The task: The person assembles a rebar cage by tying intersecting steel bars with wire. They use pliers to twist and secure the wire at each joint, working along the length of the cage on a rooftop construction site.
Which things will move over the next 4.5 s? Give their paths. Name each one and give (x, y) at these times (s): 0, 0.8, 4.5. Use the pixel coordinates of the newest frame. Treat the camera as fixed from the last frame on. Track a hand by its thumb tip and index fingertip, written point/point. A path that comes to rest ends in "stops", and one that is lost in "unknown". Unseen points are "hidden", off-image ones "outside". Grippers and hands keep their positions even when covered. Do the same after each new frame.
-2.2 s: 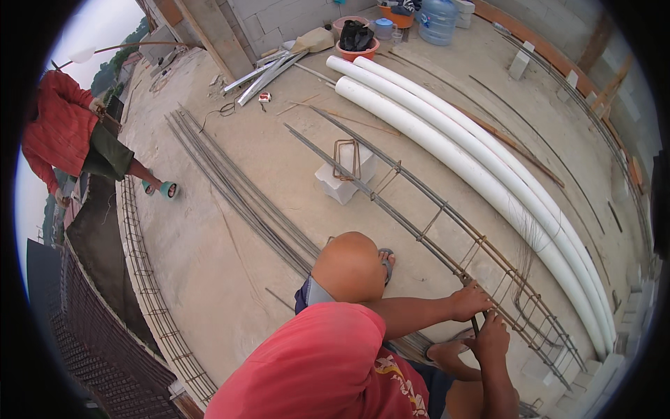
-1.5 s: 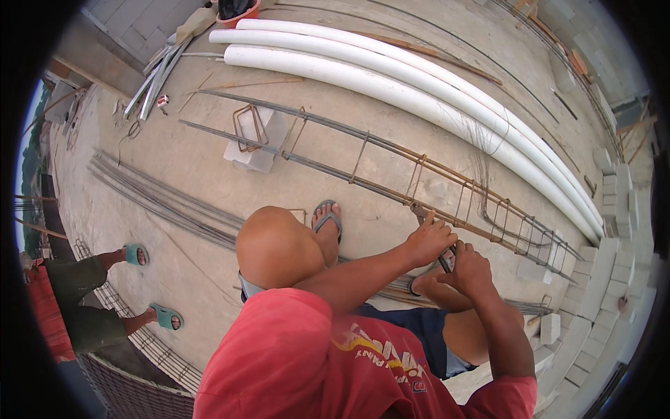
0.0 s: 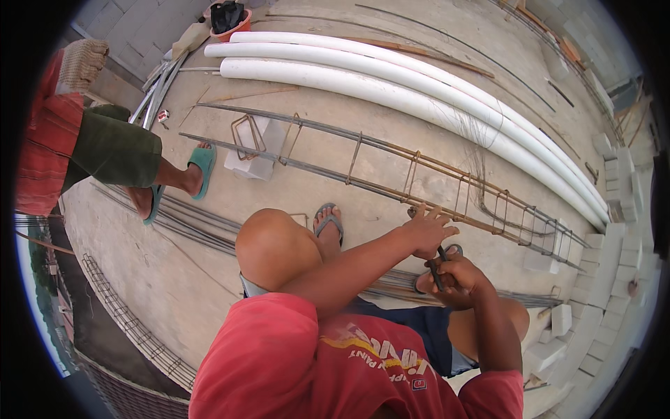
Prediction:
pliers with black and orange handles: (434, 266) (429, 201) (396, 173)
left hand: (437, 238)/(451, 223) (427, 153)/(434, 152) unknown
right hand: (440, 278)/(431, 269) (438, 275)/(411, 228) (597, 205)/(599, 171)

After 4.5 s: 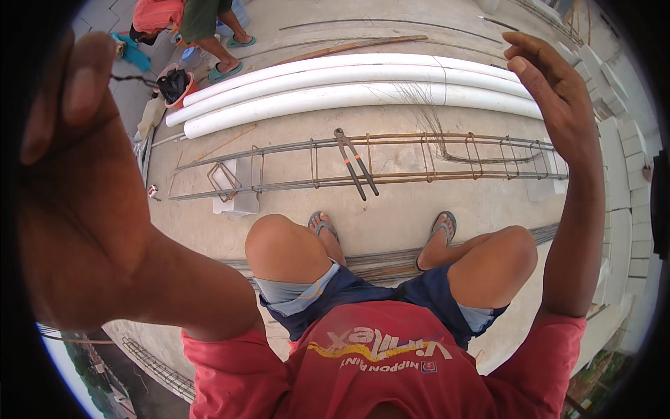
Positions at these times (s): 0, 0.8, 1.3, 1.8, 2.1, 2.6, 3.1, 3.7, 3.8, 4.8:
bundle of thin tie wires: (444, 153) (455, 151) (503, 102) (519, 161) (513, 136) (530, 161) stops
short piece of tie wire: hidden hidden hidden hidden (391, 132) (429, 136) (414, 145) (450, 213) (449, 211) (434, 180)
right hand: (534, 89)/(526, 58) (447, 152)/(463, 161) (493, 100)/(508, 104) (510, 165)/(519, 163) (499, 145)/(506, 132) (436, 146)/(431, 145) (430, 155)/(421, 154) (452, 222)/(449, 217) (450, 225)/(447, 219) (438, 182)/(433, 182)

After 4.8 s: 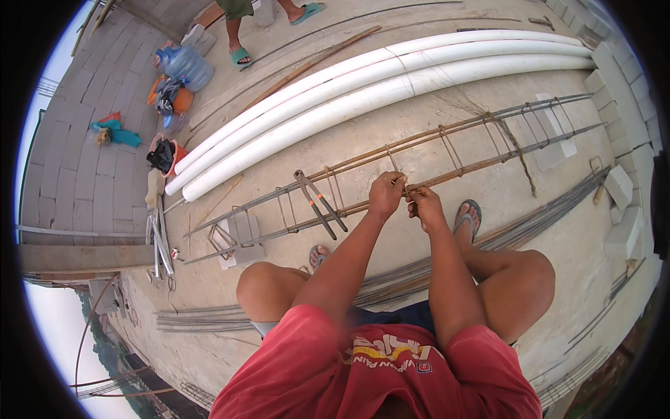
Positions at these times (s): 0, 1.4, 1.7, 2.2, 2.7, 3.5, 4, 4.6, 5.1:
left hand: (404, 179)/(400, 174) (403, 177)/(400, 179) (403, 183)/(401, 184) (403, 177)/(398, 179) (404, 186)/(401, 188) (405, 192)/(398, 183) (399, 185)/(400, 177) (402, 183)/(401, 179) (403, 193)/(408, 186)

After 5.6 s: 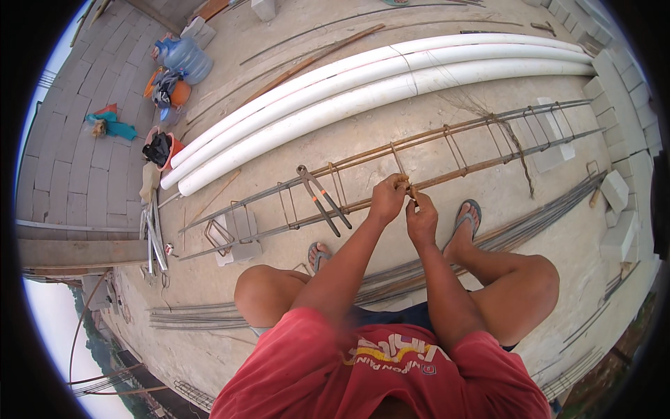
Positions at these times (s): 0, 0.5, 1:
right hand: (411, 200)/(412, 186) (415, 186)/(412, 189) (416, 187)/(411, 189)

